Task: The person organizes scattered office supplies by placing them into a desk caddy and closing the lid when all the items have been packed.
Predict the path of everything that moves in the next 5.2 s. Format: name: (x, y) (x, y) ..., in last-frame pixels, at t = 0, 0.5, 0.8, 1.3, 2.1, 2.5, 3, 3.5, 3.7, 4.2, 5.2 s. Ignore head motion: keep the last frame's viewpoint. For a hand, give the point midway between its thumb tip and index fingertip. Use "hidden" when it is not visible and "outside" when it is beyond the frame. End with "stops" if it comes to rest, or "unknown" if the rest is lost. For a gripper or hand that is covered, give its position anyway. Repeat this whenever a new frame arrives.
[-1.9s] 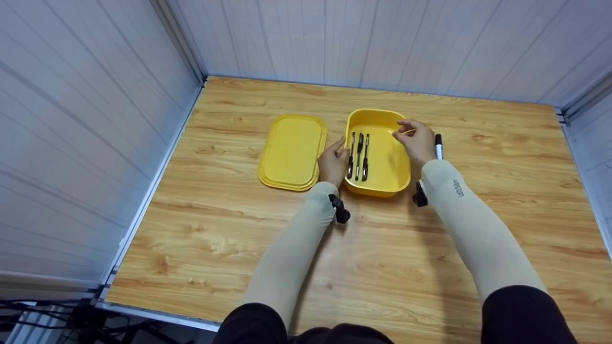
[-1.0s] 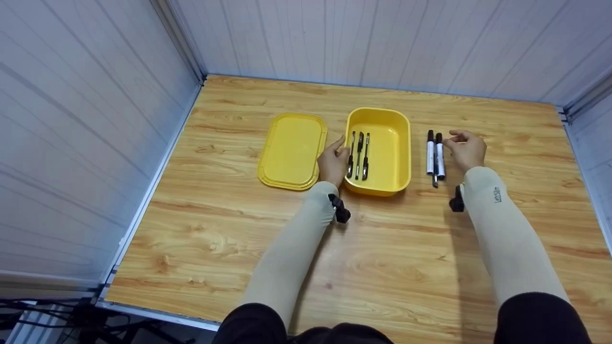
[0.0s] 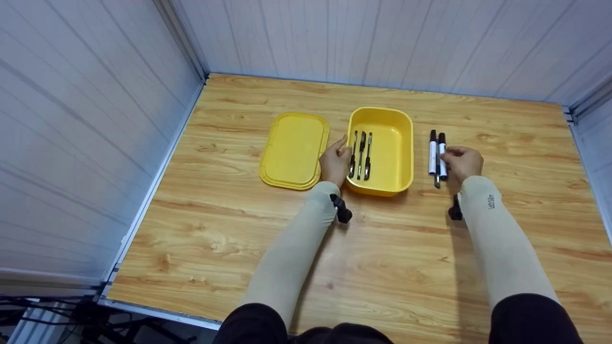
white marker with black cap and black end: (443, 157) (444, 157) (444, 157) (445, 156) (449, 152) (444, 148) (443, 146) (431, 147) (431, 148) (428, 148) (417, 148)
right hand: (440, 151) (440, 152) (441, 152) (441, 150) (445, 144) (439, 139) (439, 136) (429, 137) (428, 138) (425, 138) (415, 138)

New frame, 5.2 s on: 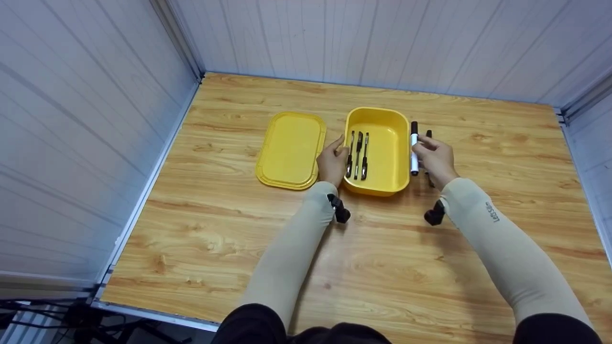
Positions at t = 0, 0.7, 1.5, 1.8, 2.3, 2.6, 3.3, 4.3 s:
white marker with black cap and black end: (414, 148) (408, 149) (402, 150) (400, 150) (396, 150) (394, 151) (392, 152) (390, 157)
right hand: (412, 139) (404, 139) (398, 140) (396, 140) (393, 140) (390, 139) (388, 150) (387, 154)

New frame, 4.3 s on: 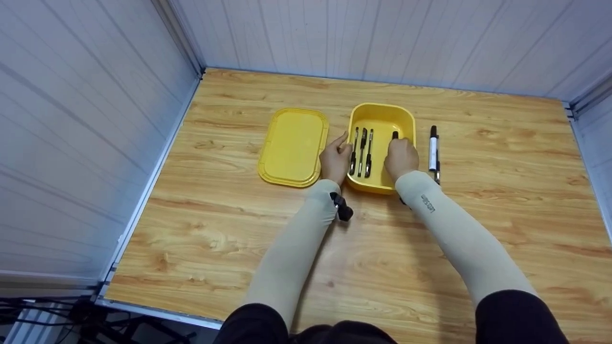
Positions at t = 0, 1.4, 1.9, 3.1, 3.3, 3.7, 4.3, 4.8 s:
right hand: (391, 151) (389, 148) (404, 130) (436, 150) (435, 151) (435, 153) (438, 154) (443, 149)

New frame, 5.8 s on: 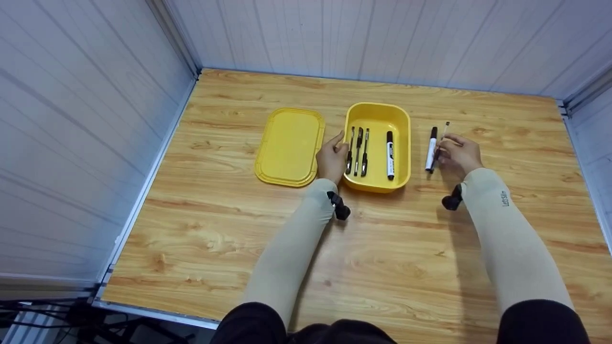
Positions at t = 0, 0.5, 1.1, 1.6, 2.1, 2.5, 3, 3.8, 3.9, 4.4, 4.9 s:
clear pen with black cap: (440, 147) (435, 146) (431, 144) (426, 146) (420, 146) (416, 145) (411, 146) (404, 144) (403, 144) (393, 144) (389, 143)
right hand: (439, 137) (436, 134) (430, 131) (425, 133) (420, 132) (415, 133) (409, 132) (403, 131) (402, 131) (392, 130) (386, 131)

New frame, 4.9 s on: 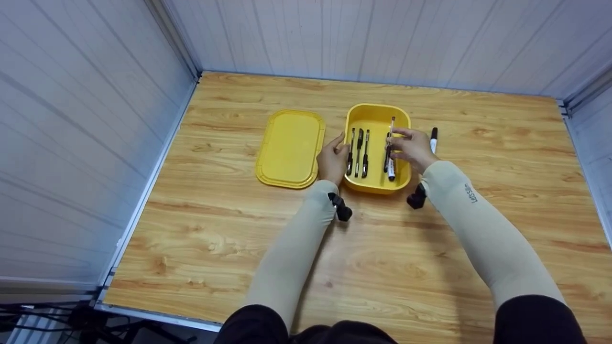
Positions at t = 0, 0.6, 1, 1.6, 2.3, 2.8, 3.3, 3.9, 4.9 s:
clear pen with black cap: (389, 144) (384, 146) (382, 146) (376, 150) (374, 153) stops
right hand: (387, 132) (382, 133) (380, 135) (373, 138) (371, 142) stops

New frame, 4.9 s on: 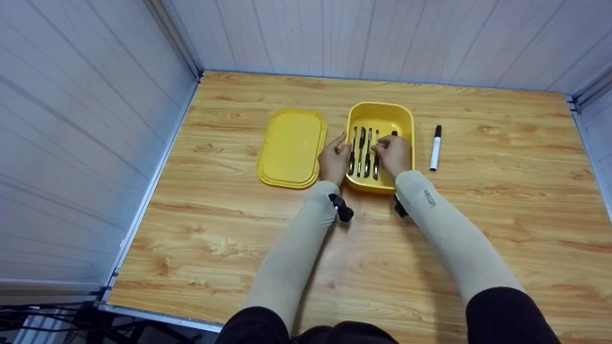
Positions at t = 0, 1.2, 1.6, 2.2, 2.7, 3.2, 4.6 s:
right hand: (371, 142) (406, 115) (429, 115) (439, 126) (434, 137) (427, 143) (432, 143)

